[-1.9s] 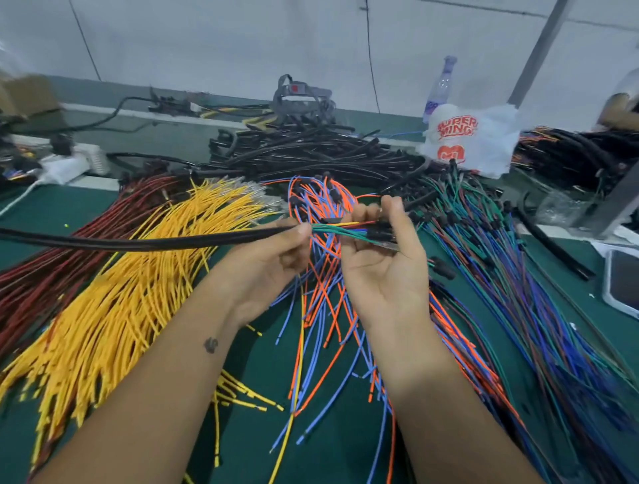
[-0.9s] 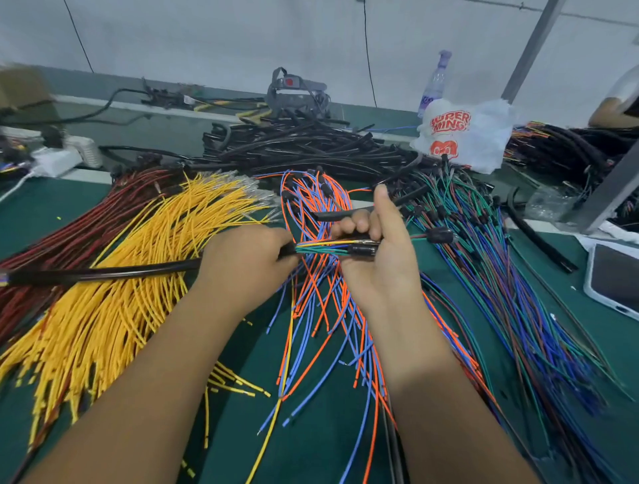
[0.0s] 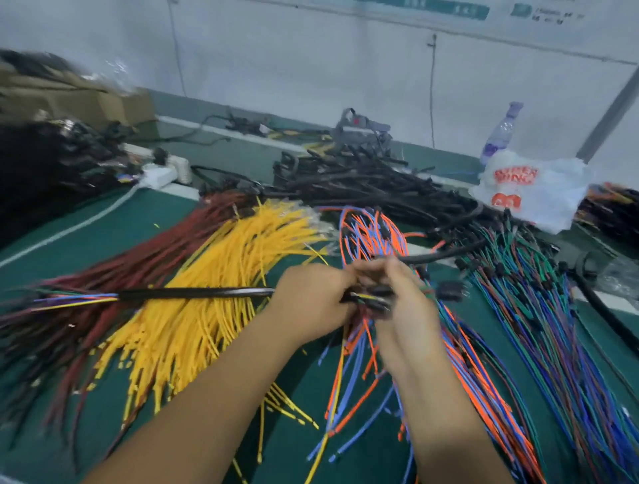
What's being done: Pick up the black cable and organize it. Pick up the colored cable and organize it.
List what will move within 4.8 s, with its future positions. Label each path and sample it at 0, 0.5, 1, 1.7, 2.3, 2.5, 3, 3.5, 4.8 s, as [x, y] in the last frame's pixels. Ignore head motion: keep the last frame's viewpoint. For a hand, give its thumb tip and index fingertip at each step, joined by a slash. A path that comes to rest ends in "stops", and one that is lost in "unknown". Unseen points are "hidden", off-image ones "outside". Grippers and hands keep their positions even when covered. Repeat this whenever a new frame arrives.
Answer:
black sleeved wire harness: [225, 292] [221, 284] [219, 228] hidden hidden hidden hidden hidden hidden
bunch of colored wires: hidden hidden hidden hidden hidden hidden [316, 297] [262, 235] [346, 292]
left hand: [354, 296]/[342, 283] [349, 276]/[334, 278] [246, 235]/[240, 252] [150, 209]/[151, 208] [175, 155]/[175, 164] [276, 226]/[277, 224] [249, 234]/[250, 199] [247, 185]/[258, 201] [295, 252]/[295, 249]
right hand: [384, 261]/[362, 268] [415, 221]/[403, 244] [386, 137]/[367, 150] [283, 213]/[280, 221] [296, 230]/[286, 234] [304, 200]/[284, 211] [307, 237]/[291, 228] [266, 204]/[255, 196] [353, 227]/[339, 230]

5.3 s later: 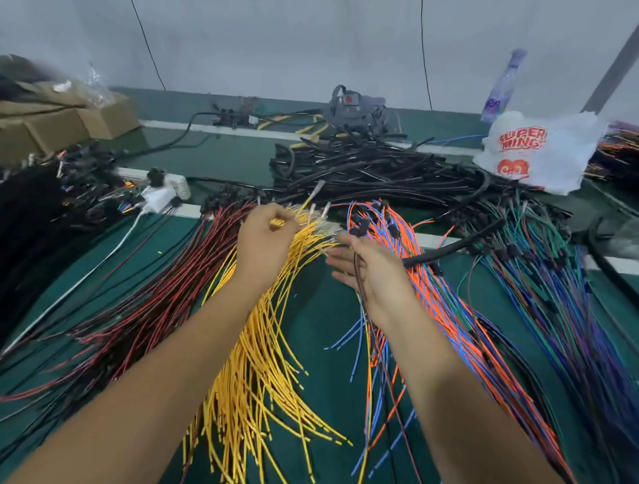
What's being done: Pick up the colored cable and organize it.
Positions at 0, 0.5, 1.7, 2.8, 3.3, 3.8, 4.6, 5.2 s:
bunch of colored wires: [364, 304] [354, 308] [354, 343] [354, 350] [356, 352] stops
black sleeve tube: [454, 245] [454, 245] [462, 244] [460, 209] stops
left hand: [296, 221]/[299, 226] [335, 244]/[349, 247] [354, 263]/[363, 277] [350, 267]/[371, 278] [350, 267]/[368, 281] stops
right hand: [351, 239]/[335, 238] [338, 223]/[323, 222] [397, 245]/[403, 267] [396, 259]/[415, 263] [440, 220]/[441, 224] [466, 272]/[484, 293] [569, 234]/[559, 234] [479, 324]/[506, 328]

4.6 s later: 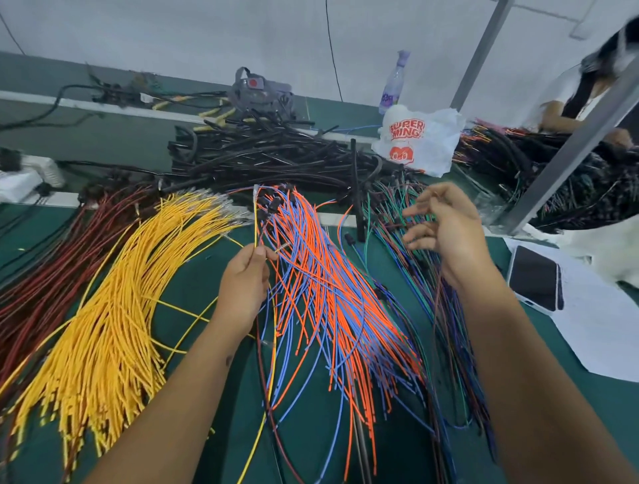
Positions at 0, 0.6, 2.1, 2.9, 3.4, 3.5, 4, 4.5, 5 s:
bunch of colored wires: [263, 329] [263, 328] [203, 270] [223, 310] [223, 309] [224, 309] [238, 306] [259, 304] [261, 301]
left hand: [257, 247]/[275, 260] [257, 247]/[275, 260] [199, 200]/[210, 214] [213, 230]/[232, 242] [207, 234]/[223, 236] [207, 235]/[224, 235] [250, 236]/[256, 248] [278, 247]/[291, 263] [278, 232]/[287, 256]
right hand: [427, 203]/[419, 203] [371, 285]/[391, 286] [204, 312]/[203, 246] [291, 256]/[301, 267] [233, 256]/[234, 257] [226, 270]/[226, 265] [248, 214]/[255, 224] [307, 164]/[271, 175] [259, 193]/[261, 189]

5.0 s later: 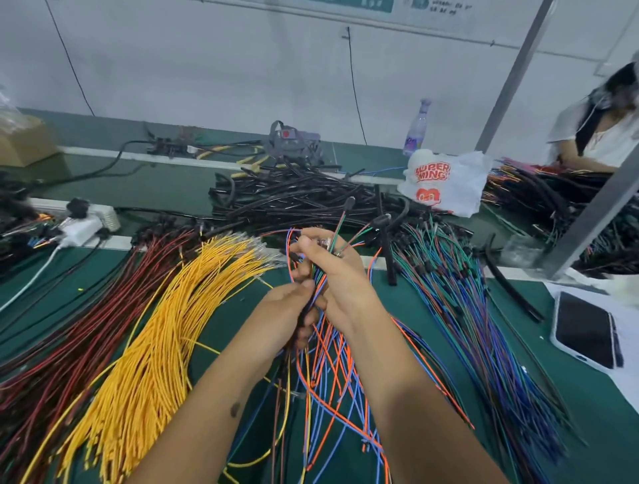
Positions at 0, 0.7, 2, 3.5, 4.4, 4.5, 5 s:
bunch of colored wires: [295, 349] [289, 358] [295, 356] [348, 285] [363, 300] [365, 304] [370, 306]
left hand: [312, 279]/[320, 304] [304, 270]/[332, 288] [318, 261]/[333, 289] [263, 310]/[248, 329] [278, 311]/[264, 327] [283, 314]/[274, 328] [271, 303]/[278, 299]
right hand: [295, 243]/[297, 239] [320, 230]/[294, 232] [305, 243]/[271, 279] [434, 238]/[429, 255] [302, 287]/[293, 306] [288, 302]/[289, 313] [301, 298]/[302, 304]

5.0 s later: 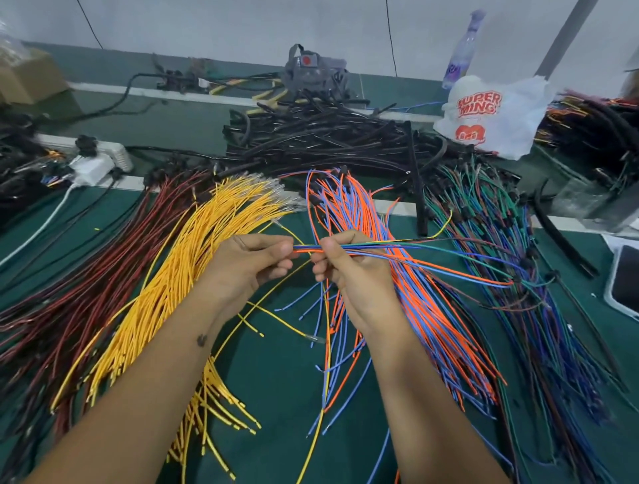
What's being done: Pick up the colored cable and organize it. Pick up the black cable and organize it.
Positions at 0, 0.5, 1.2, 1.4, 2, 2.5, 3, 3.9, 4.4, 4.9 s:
bunch of colored wires: [399, 253] [390, 256] [399, 255] [466, 249] [497, 318] [469, 299] [441, 280] [424, 272] [424, 274] [422, 277]
black sleeve tube: [416, 180] [416, 180] [416, 180] [416, 180] [422, 178] [445, 176] [214, 222] [239, 202] [247, 190] [256, 185]
left hand: [289, 247]/[296, 243] [242, 191]/[298, 201] [249, 190]/[307, 195] [278, 189]/[311, 196] [405, 217]/[429, 209] [406, 218]/[402, 205] [273, 231]/[276, 226] [264, 219]/[275, 235] [309, 237]/[272, 245] [308, 234]/[283, 245]
right hand: [322, 242]/[323, 248] [309, 247]/[307, 251] [313, 245]/[311, 250] [396, 212]/[392, 217] [459, 251]/[459, 252] unknown

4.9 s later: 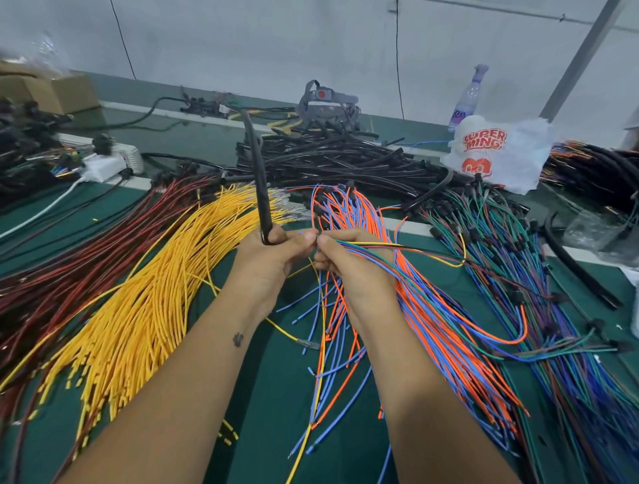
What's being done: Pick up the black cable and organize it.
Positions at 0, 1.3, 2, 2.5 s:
black sleeve tube: [261, 175] [153, 226] [200, 212] [199, 235]
left hand: [310, 234]/[283, 240] [273, 222]/[279, 218] [307, 236]/[318, 242] [294, 225]/[300, 232]
right hand: [319, 240]/[318, 239] [331, 235]/[330, 236] stops

